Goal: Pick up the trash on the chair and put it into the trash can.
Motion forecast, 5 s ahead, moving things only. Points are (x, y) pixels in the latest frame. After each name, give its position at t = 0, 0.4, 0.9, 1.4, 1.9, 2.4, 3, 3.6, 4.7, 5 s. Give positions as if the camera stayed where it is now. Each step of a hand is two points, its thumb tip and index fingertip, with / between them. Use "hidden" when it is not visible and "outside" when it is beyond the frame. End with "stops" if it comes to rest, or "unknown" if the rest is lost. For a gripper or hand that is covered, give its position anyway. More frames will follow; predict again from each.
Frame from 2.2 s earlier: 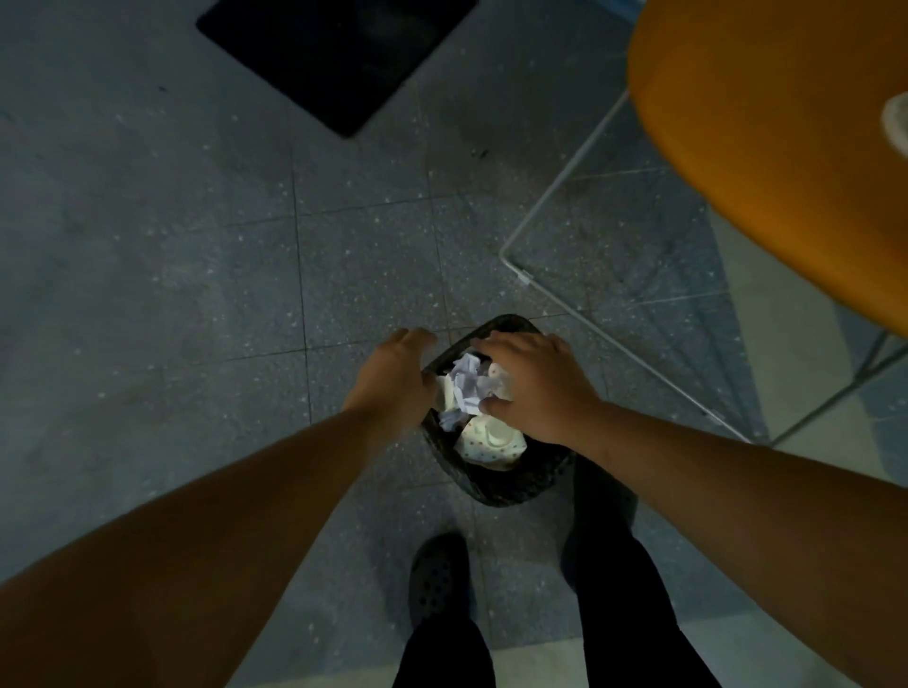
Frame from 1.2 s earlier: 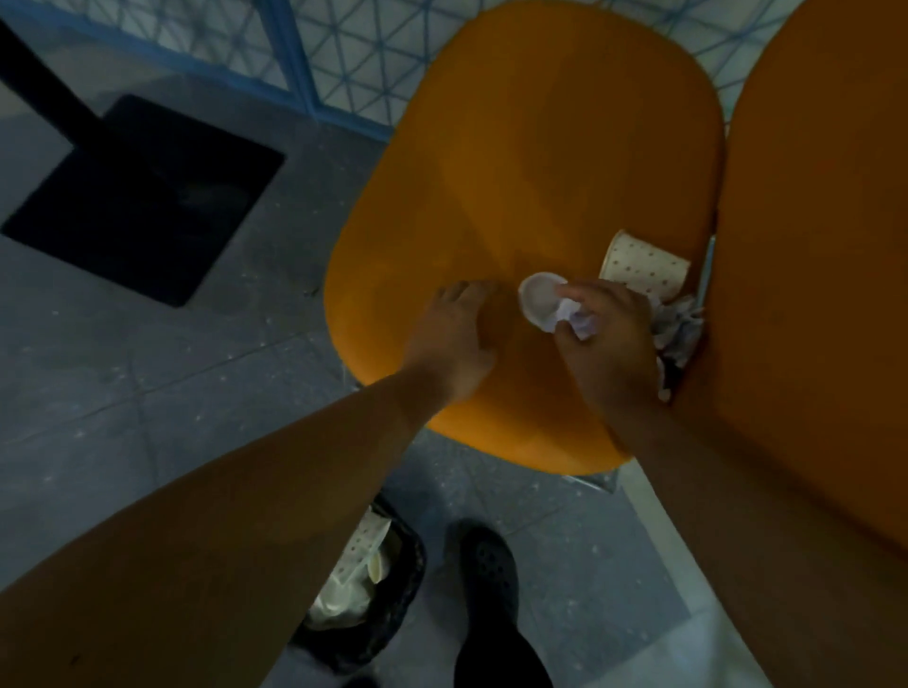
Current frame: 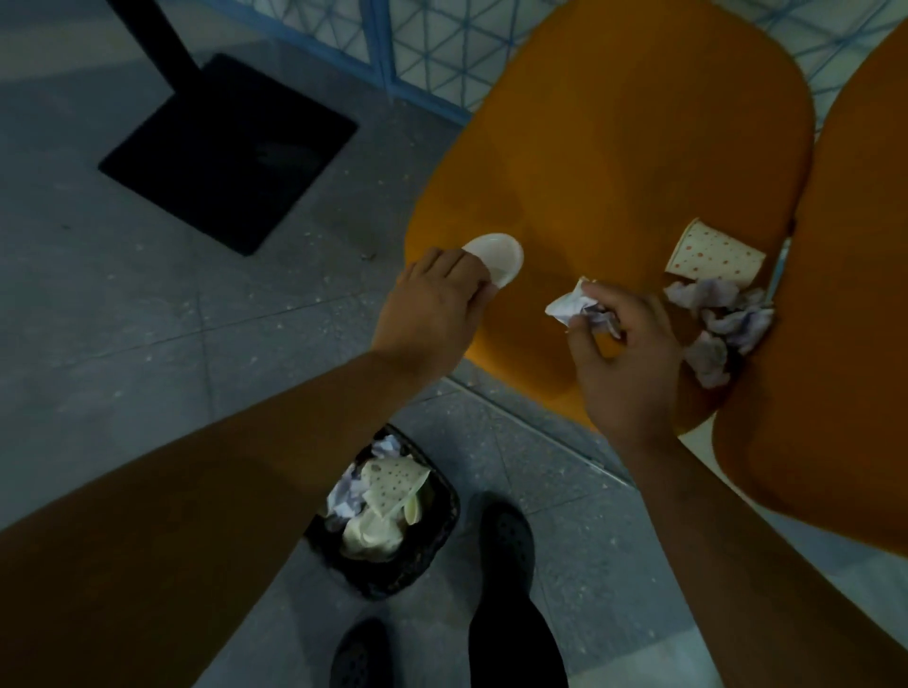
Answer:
white round lid: (494, 260) (349, 434) (394, 547) (387, 541) stops
crumpled white paper: (585, 309) (441, 448) (423, 533) (425, 514) (427, 506) stops
crumpled white paper: (702, 295) (702, 295) (702, 295) (702, 295) (702, 295) (702, 295) (700, 296) (637, 264) (339, 532) (352, 528)
crumpled white paper: (707, 359) (707, 359) (707, 359) (707, 359) (707, 359) (707, 359) (715, 316) (666, 336) (406, 548) (393, 547)
left hand: (492, 286)/(481, 287) (311, 471)/(314, 461) (375, 568)/(373, 566) (366, 540)/(357, 539) (385, 476)/(378, 473) (534, 378)/(531, 353) (703, 299)/(719, 265) (633, 266)/(641, 264) (341, 544)/(339, 536) (348, 548)/(347, 529)
right hand: (583, 314)/(587, 284) (434, 453)/(433, 424) (413, 550)/(411, 520) (421, 537)/(418, 496) (426, 513)/(423, 475) (613, 422)/(629, 389) (676, 345)/(708, 310) (666, 346)/(671, 309) (378, 558)/(389, 535) (369, 564)/(382, 536)

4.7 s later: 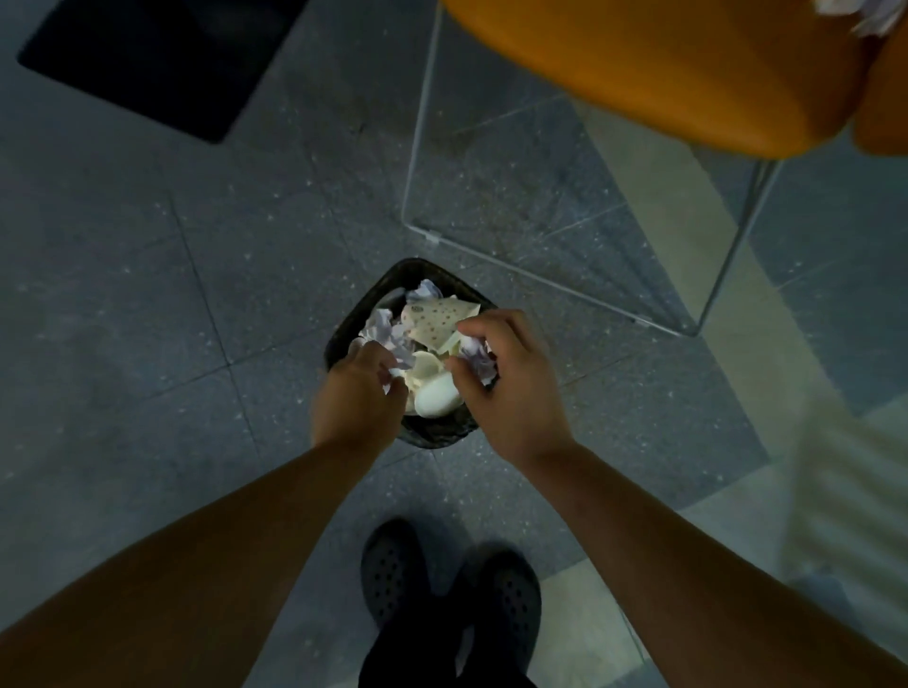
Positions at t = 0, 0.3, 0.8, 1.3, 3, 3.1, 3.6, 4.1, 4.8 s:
crumpled white paper: (478, 357) (451, 388) (437, 402) stops
crumpled white paper: (872, 13) (872, 13) (872, 13) (872, 13) (790, 14) (771, 17) (606, 85) (487, 278) (445, 367)
polka-dot paper cup: outside outside outside outside outside outside outside (401, 314) (391, 363)
left hand: (398, 375)/(394, 366) (405, 386)/(399, 370) (400, 313)/(391, 303) outside outside outside (544, 29)/outside (433, 338)/(389, 266) (401, 336)/(388, 279)
right hand: (453, 357)/(462, 328) (432, 399)/(443, 364) (442, 359)/(457, 313) (662, 35)/outside (809, 9)/outside (786, 12)/outside (596, 69)/(602, 36) (474, 278)/(479, 236) (437, 385)/(458, 314)

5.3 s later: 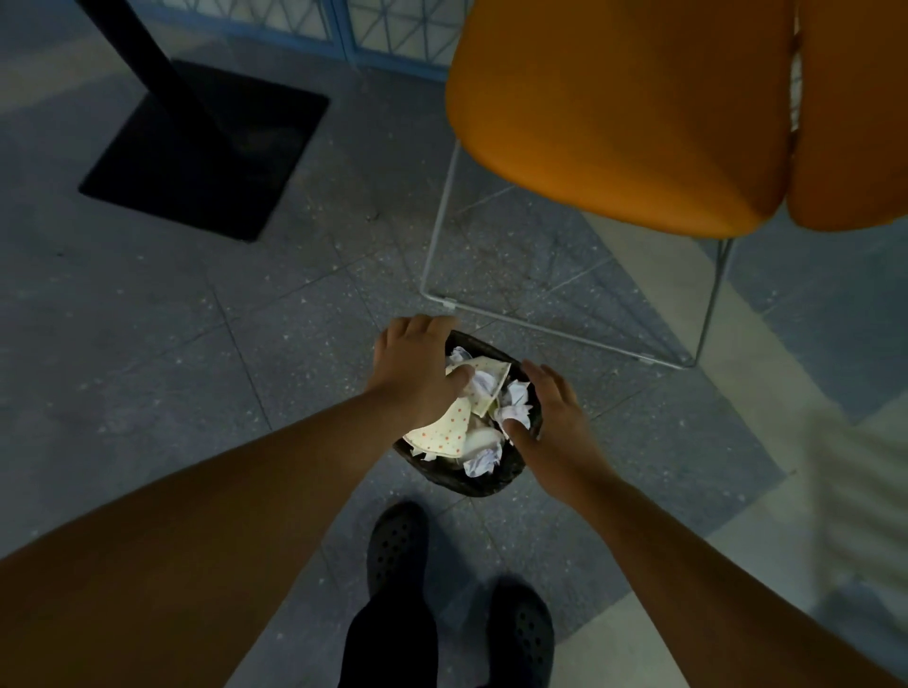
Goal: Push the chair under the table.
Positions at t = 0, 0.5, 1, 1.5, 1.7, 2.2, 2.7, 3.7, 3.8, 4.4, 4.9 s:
orange chair: (681, 111) (681, 111) (681, 111) (681, 111) (681, 111) (681, 111) (681, 111) outside hidden hidden hidden
left hand: (471, 361)/(453, 313) (644, 227)/(623, 138) unknown
right hand: (507, 416)/(527, 357) (660, 317)/(690, 247) unknown

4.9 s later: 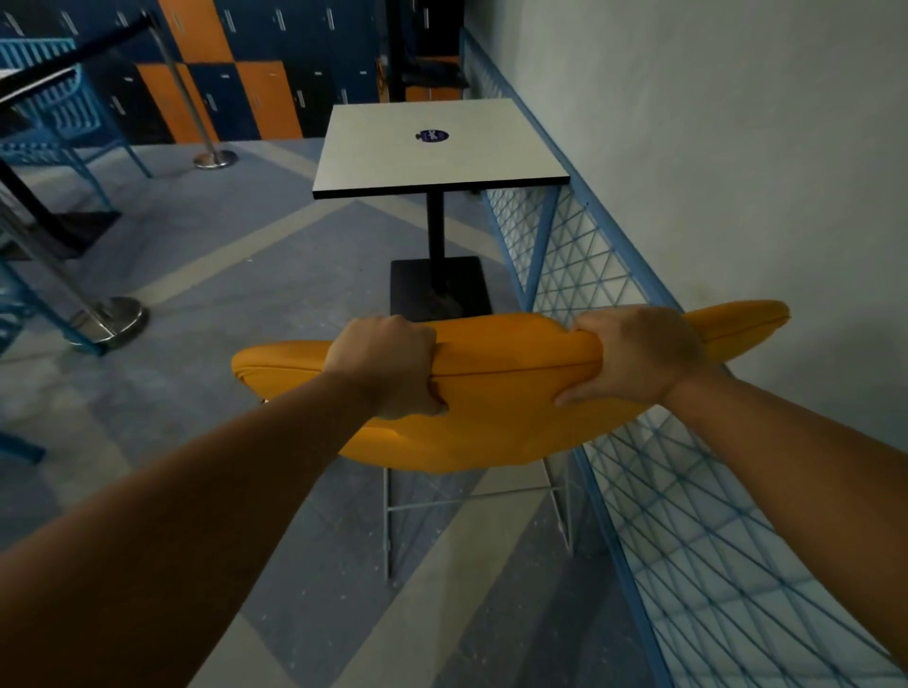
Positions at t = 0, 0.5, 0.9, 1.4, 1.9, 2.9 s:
orange chair: (497, 394) (493, 355) (481, 317) (471, 277) (464, 247) (458, 220)
left hand: (449, 406)/(418, 362) (459, 340)/(429, 301) (453, 277)/(427, 247) (435, 219)/(415, 195) (428, 181)/(411, 161) (425, 147)/(412, 131)
right hand: (554, 402)/(580, 351) (546, 329)/(567, 288) (525, 269)/(546, 234) (494, 208)/(512, 188) (480, 175)/(496, 157) (470, 139)/(486, 124)

